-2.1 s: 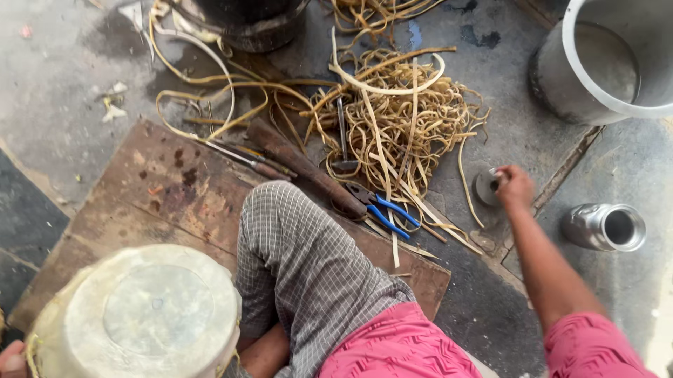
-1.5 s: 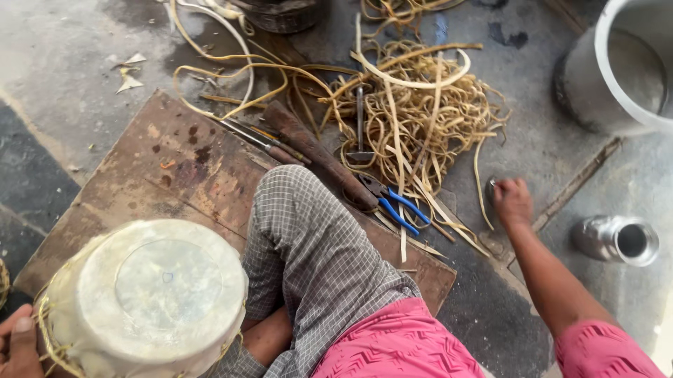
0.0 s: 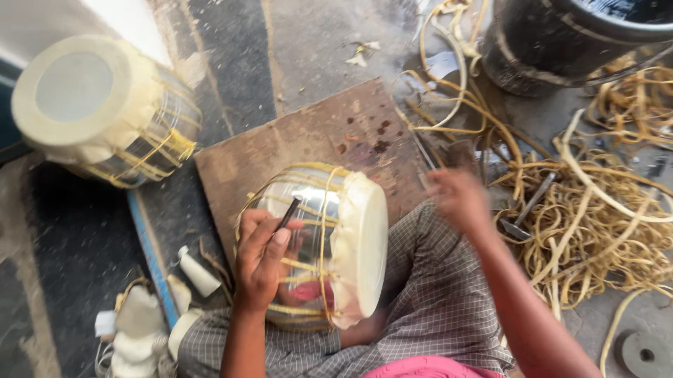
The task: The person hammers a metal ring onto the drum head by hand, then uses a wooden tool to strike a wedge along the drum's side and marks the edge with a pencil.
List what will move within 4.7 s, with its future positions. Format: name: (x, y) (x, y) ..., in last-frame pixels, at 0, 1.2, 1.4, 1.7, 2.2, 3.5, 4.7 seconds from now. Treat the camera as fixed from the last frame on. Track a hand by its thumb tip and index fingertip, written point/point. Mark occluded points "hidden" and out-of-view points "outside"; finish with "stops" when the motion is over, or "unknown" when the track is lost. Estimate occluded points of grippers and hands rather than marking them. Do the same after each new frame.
brown wooden club mallet: (465, 173) (494, 208) (498, 207) (523, 212) (485, 291) (449, 229) (486, 200)
thin dark metal punch: (286, 216) (318, 221) (323, 217) (325, 208) (261, 229) (333, 226) (332, 226)
left hand: (284, 232)/(296, 223) (331, 236)/(324, 227) (336, 233)/(329, 224) (339, 217)/(332, 209) (271, 236)/(267, 227) (349, 232)/(338, 228) (350, 230)/(342, 225)
right hand: (437, 203)/(432, 188) (512, 207)/(480, 195) (502, 196)/(481, 181) (505, 200)/(531, 188) (469, 287)/(484, 260) (460, 246)/(436, 214) (502, 246)/(492, 163)

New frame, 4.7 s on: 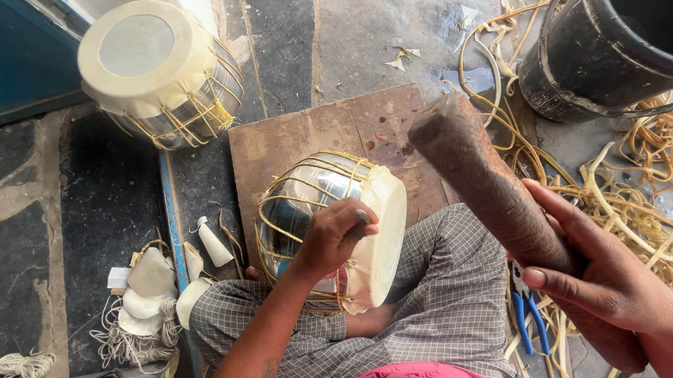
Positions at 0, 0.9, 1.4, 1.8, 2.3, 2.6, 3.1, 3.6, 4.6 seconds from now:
steel drum with cream hide head and yellow lacing: (330, 232) (330, 232) (330, 232) (330, 232) (330, 232) (330, 232) (328, 231) (324, 246) (335, 233)
brown wooden club mallet: (520, 226) (459, 247) (496, 227) (455, 234) (502, 211) (517, 171) (462, 216) (414, 221) (500, 222)
thin dark metal punch: (360, 219) (366, 219) (370, 219) (372, 216) (374, 213) (378, 216) (354, 189) (358, 263) (378, 228)
left hand: (377, 226)/(370, 221) (368, 231)/(374, 222) (383, 230)/(376, 222) (381, 232)/(381, 221) (386, 223)/(379, 216) (386, 226)/(379, 217) (365, 201)/(359, 194) (366, 248)/(361, 246) (386, 239)/(377, 230)
right hand: (528, 276)/(533, 191) (495, 300)/(464, 212) (530, 286)/(514, 192) (500, 282)/(474, 196) (523, 270)/(515, 177) (544, 260)/(569, 154) (452, 235)/(444, 211) (407, 217)/(398, 212) (499, 271)/(497, 210)

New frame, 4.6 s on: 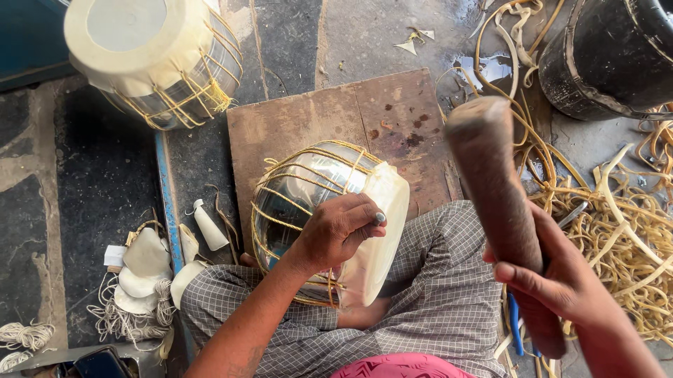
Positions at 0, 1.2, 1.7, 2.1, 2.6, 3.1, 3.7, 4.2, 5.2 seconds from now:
brown wooden club mallet: (507, 220) (547, 167) (515, 193) (471, 213) (409, 229) (442, 213) (497, 226) (496, 246) (521, 220)
thin dark metal punch: (377, 220) (380, 207) (379, 195) (356, 183) (331, 170) (373, 224) (371, 226) (370, 213) (377, 205)
left hand: (385, 232)/(376, 222) (386, 220)/(379, 208) (387, 209)/(377, 200) (387, 216)/(381, 208) (347, 180)/(341, 176) (378, 241)/(365, 232) (380, 235)/(373, 223) (378, 222)/(369, 216) (386, 217)/(375, 210)
right hand: (502, 272)/(504, 207) (531, 269)/(545, 173) (522, 252)/(523, 151) (484, 257)/(468, 178) (405, 215)/(401, 208) (433, 209)/(426, 194) (498, 283)/(505, 200) (497, 297)/(485, 190) (516, 276)/(516, 167)

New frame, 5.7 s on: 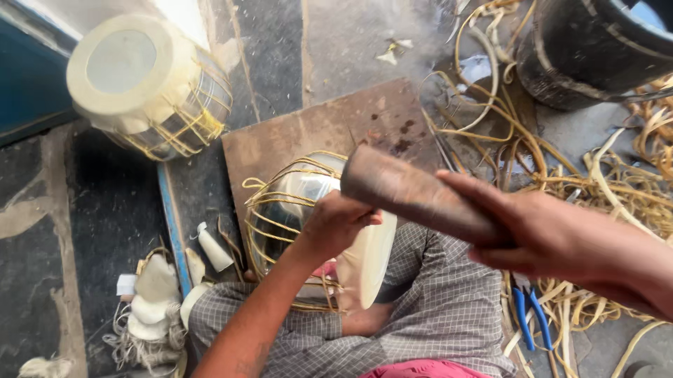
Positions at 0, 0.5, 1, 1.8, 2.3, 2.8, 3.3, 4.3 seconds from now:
steel drum with cream hide head and yellow lacing: (321, 231) (323, 227) (335, 226) (327, 227) stops
brown wooden club mallet: (463, 212) (409, 222) (447, 209) (496, 249) (549, 237) (449, 269) (507, 252) (485, 232)
thin dark metal punch: (351, 196) (333, 187) (387, 247) (375, 237) (378, 242) (370, 234) (362, 226) (362, 227)
left hand: (378, 216)/(372, 207) (346, 200)/(340, 197) (387, 260)/(378, 250) (383, 246)/(376, 236) (382, 248)/(380, 239) (365, 239)/(361, 241) (373, 236)/(364, 229) (372, 233)/(365, 227)
right hand: (480, 263)/(468, 211) (407, 204)/(399, 206) (442, 200)/(429, 188) (503, 310)/(502, 208) (545, 348)/(537, 229) (473, 322)/(458, 227) (511, 307)/(511, 198) (500, 296)/(495, 186)

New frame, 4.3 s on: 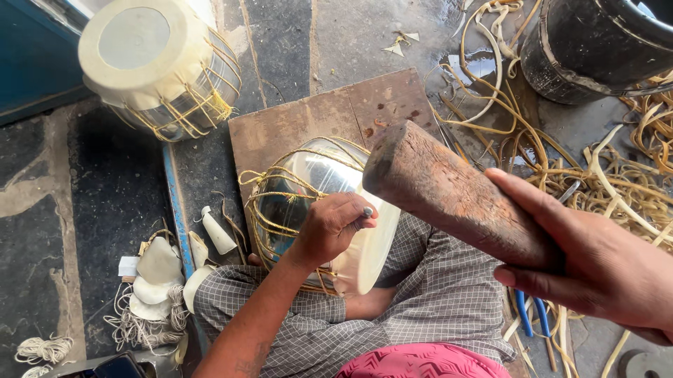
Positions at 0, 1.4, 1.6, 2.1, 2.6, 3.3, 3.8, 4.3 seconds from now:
steel drum with cream hide head and yellow lacing: (323, 216) (323, 216) (323, 216) (323, 216) (323, 216) (332, 204) (307, 229) (320, 221)
brown wooden club mallet: (489, 215) (453, 220) (490, 204) (486, 165) (497, 184) (447, 209) (392, 230) (450, 207)
thin dark metal punch: (365, 214) hidden (355, 189) (366, 200) (373, 190) (352, 140) (331, 242) (354, 196)
left hand: (375, 220)/(368, 214) (361, 212)/(363, 206) (367, 202)/(365, 198) (374, 208)/(369, 204) (380, 199)/(380, 194) (357, 155)/(353, 153) (337, 228)/(336, 226) (366, 211)/(362, 199)
right hand: (504, 277)/(498, 170) (472, 271)/(447, 181) (492, 262)/(477, 161) (505, 250)/(496, 140) (497, 237)/(493, 143) (433, 197)/(428, 198) (392, 207)/(381, 209) (439, 199)/(442, 191)

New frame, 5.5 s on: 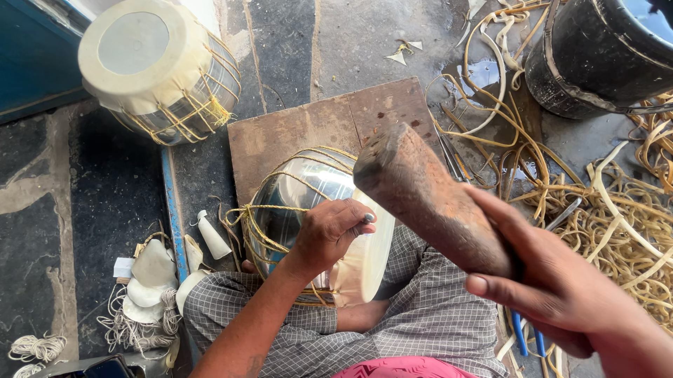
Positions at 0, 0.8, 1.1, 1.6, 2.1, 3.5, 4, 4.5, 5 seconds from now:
steel drum with cream hide head and yellow lacing: (318, 227) (318, 227) (318, 227) (318, 227) (318, 227) (317, 222) (320, 234) (330, 222) (323, 226)
brown wooden club mallet: (463, 231) (500, 210) (492, 200) (482, 216) (492, 186) (436, 222) (407, 224) (493, 223) (484, 255)
thin dark metal punch: (367, 219) (369, 209) (372, 211) (360, 196) (367, 201) (357, 180) (344, 260) (354, 223) (358, 230)
left hand: (374, 227)/(368, 217) (377, 220)/(370, 212) (377, 223)/(371, 213) (371, 208)/(368, 202) (375, 212)/(369, 205) (362, 191)/(357, 186) (356, 247)/(353, 248) (369, 232)/(360, 227) (370, 239)/(362, 230)
right hand: (469, 286)/(466, 189) (505, 265)/(497, 169) (511, 270)/(508, 154) (483, 261)/(472, 178) (493, 248)/(500, 145) (421, 221)/(420, 209) (404, 213)/(395, 206) (485, 204)/(479, 193) (471, 271)/(475, 208)

